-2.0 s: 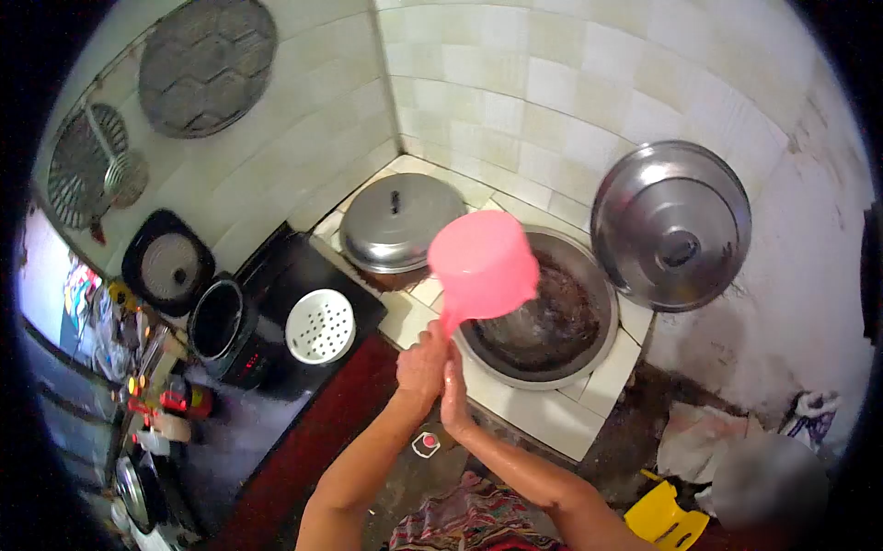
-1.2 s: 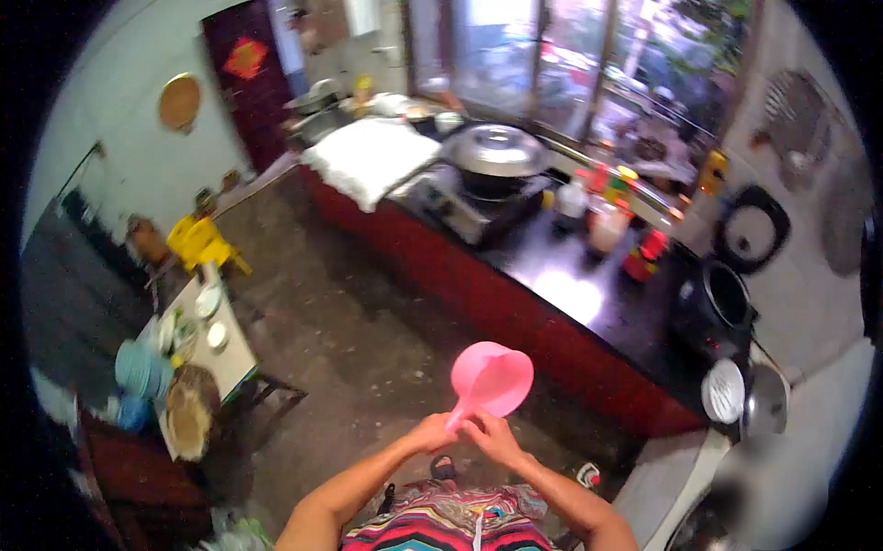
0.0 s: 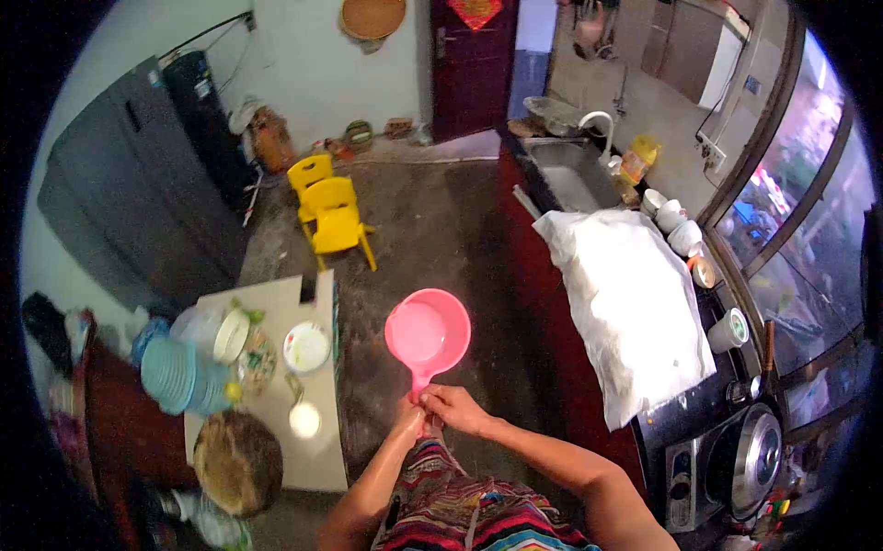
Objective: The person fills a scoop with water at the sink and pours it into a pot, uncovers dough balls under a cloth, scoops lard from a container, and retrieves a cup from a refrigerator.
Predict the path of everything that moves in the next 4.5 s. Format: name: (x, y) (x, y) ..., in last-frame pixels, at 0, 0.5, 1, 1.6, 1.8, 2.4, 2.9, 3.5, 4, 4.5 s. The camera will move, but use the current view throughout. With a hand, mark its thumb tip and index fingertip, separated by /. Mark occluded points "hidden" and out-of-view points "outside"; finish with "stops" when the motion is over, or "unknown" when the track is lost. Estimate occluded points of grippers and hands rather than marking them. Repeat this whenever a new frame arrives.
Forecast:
pink plastic water scoop: (428, 335) (474, 171) (541, 129) (566, 132) (568, 133) (571, 135) (568, 141) stops
white faucet lever: (614, 164) (614, 164) (614, 164) (613, 147) (611, 140) stops
left hand: (429, 400)/(436, 397) (462, 209)/(460, 214) (527, 149)/(527, 152) (551, 142)/(547, 143) (553, 140)/(550, 141) (554, 147)/(553, 147) (552, 152)/(550, 153) stops
right hand: (426, 395)/(424, 401) (487, 187)/(481, 195) (596, 153)/(587, 154) (622, 155)/(614, 154) (594, 154)/(589, 155) (557, 132)/(550, 131) (554, 139)/(548, 138) stops

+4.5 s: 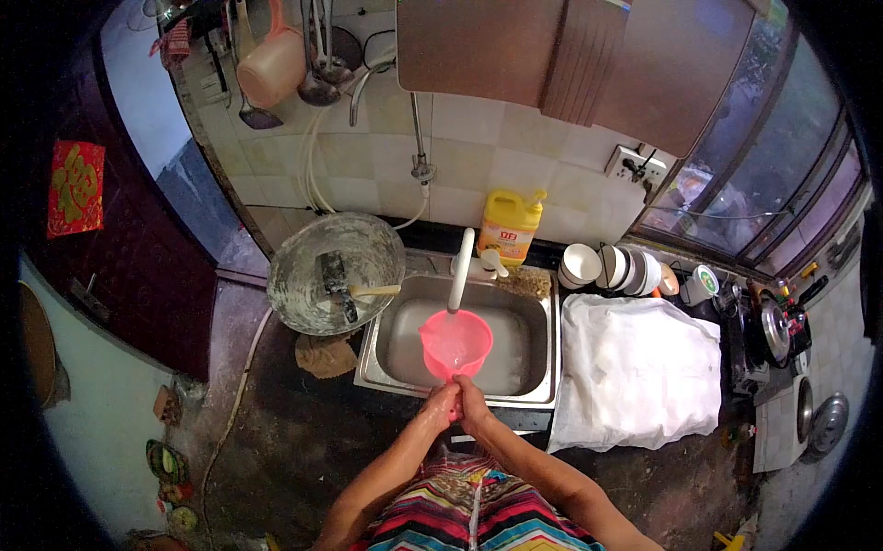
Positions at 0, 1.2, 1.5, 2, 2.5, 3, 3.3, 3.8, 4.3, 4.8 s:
pink plastic water scoop: (457, 346) (456, 344) (457, 343) (457, 344) (456, 343) (456, 344) (456, 346) (455, 345) (461, 338) (472, 333)
left hand: (461, 382)/(462, 388) (461, 385)/(463, 387) (459, 385)/(461, 389) (457, 384)/(460, 389) (462, 383)/(464, 388) (461, 383)/(465, 386) (461, 381)/(464, 387) (460, 383)/(465, 389) (466, 378)/(470, 382) (477, 374)/(479, 379)
right hand: (456, 377)/(448, 386) (457, 378)/(447, 386) (458, 378)/(447, 387) (459, 377)/(448, 385) (457, 379)/(447, 386) (459, 375)/(450, 389) (459, 376)/(449, 388) (459, 379)/(450, 387) (468, 375)/(458, 384) (478, 369)/(467, 381)

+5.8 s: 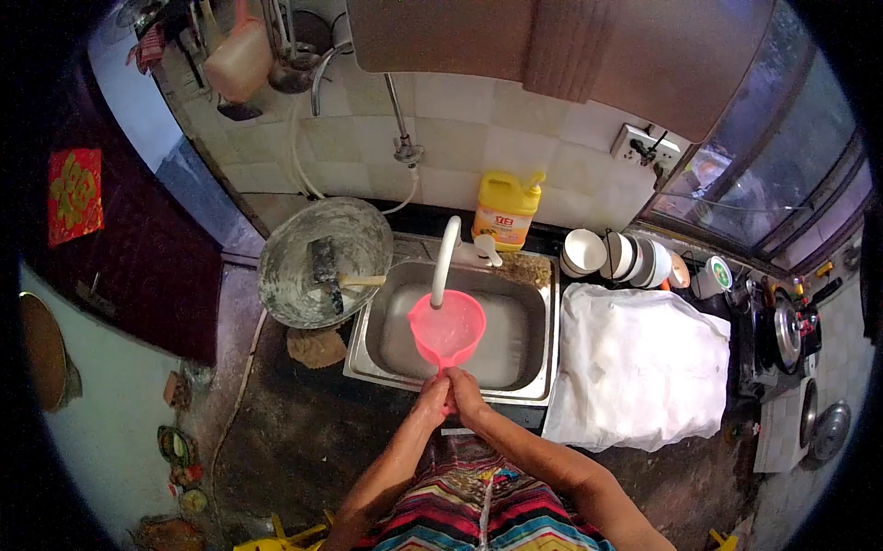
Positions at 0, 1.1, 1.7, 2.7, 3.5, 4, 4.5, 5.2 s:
pink plastic water scoop: (447, 331) (447, 337) (441, 332) (441, 327) (441, 327) (439, 330) (437, 329) (563, 429)
left hand: (454, 374)/(457, 378) (450, 383)/(452, 387) (449, 385)/(442, 392) (435, 390)/(428, 391) (434, 391)/(425, 393) (431, 394)/(425, 393) (427, 395)/(422, 394) (506, 504)/(508, 493)
right hand: (448, 368)/(439, 377) (445, 376)/(438, 382) (479, 351)/(475, 355) (492, 298)/(504, 263) (491, 296)/(505, 261) (497, 303)/(505, 263) (497, 310)/(505, 271) (584, 469)/(580, 465)

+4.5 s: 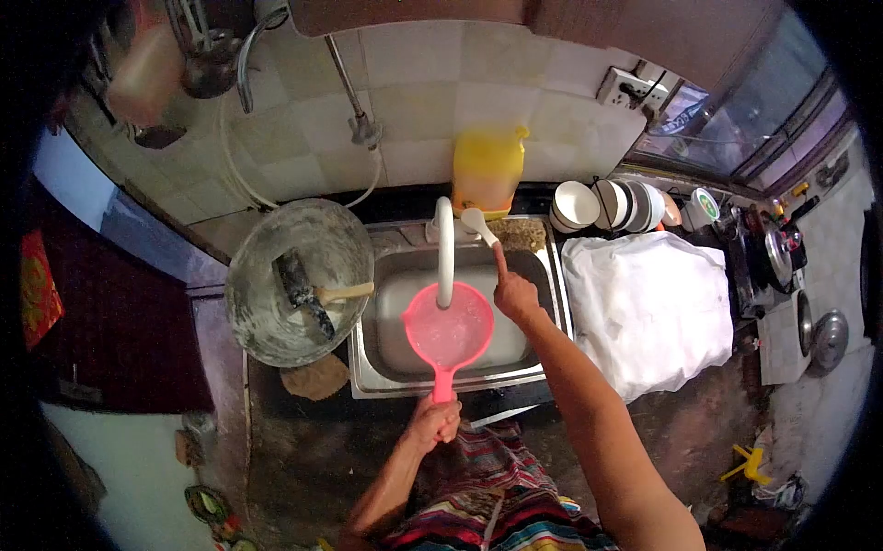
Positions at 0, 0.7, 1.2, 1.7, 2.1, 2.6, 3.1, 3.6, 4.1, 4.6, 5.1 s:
pink plastic water scoop: (448, 329) (609, 404) (744, 436) (779, 407) (799, 385) (818, 360) (825, 333) (825, 320) (830, 304) (833, 298) (802, 340)
left hand: (458, 405)/(452, 405) (575, 493)/(573, 483) (715, 477)/(715, 472) (770, 425)/(769, 422) (792, 399)/(791, 399) (810, 371)/(810, 371) (819, 342)/(820, 341) (821, 329)/(821, 330) (826, 315)/(824, 313) (828, 313)/(827, 310) (803, 368)/(801, 364)
right hand: (503, 289)/(503, 245) (624, 428)/(619, 425) (693, 472)/(690, 473) (758, 422)/(757, 419) (789, 393)/(783, 391) (815, 365)/(811, 366) (822, 338)/(819, 337) (824, 326)/(822, 326) (829, 315)/(826, 311) (830, 312)/(828, 308) (801, 366)/(797, 362)

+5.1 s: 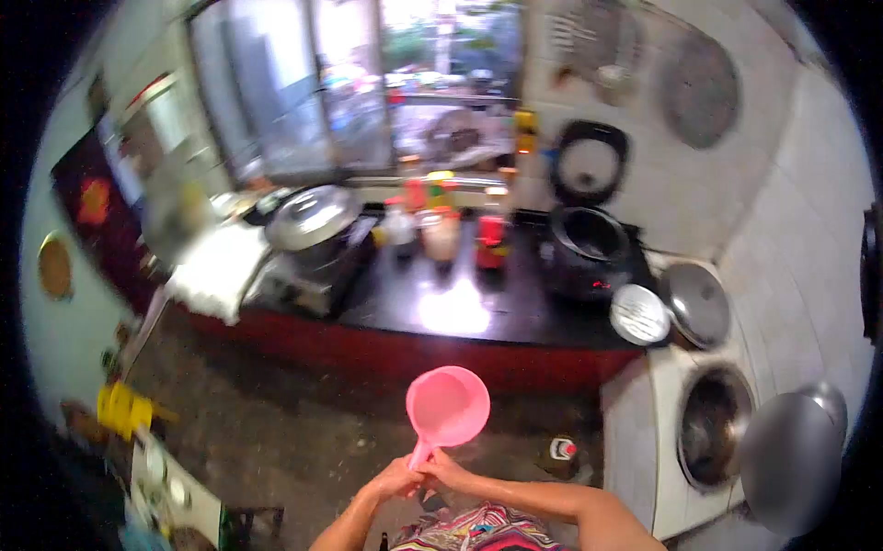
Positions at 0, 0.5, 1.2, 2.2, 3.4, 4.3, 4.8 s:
pink plastic water scoop: (447, 408) (227, 429) (141, 351) (136, 258) (159, 236) stops
left hand: (427, 478)/(433, 466) (249, 465)/(252, 462) (156, 372)/(157, 370) (136, 273)/(137, 277) (151, 251)/(150, 253) stops
right hand: (417, 465)/(419, 452) (254, 468)/(258, 472) (150, 371)/(154, 375) (161, 242)/(161, 245) (182, 220)/(181, 221) (153, 244)/(151, 249) (148, 247)/(150, 252)

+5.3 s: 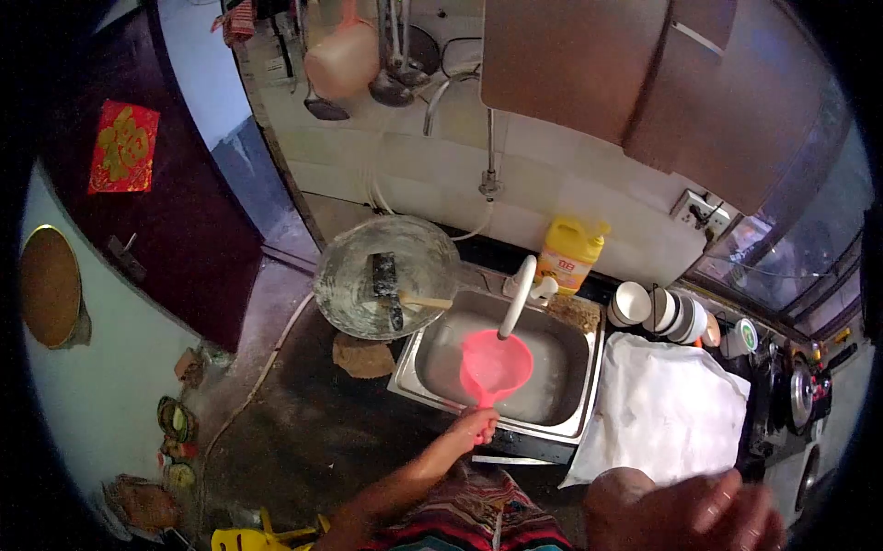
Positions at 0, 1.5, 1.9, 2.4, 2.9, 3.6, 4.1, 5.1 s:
right hand: (571, 496)/(560, 490) (504, 399)/(492, 411) (483, 400)/(475, 405) (486, 401)/(477, 407) (485, 402)/(477, 408) (481, 404)/(473, 408) stops

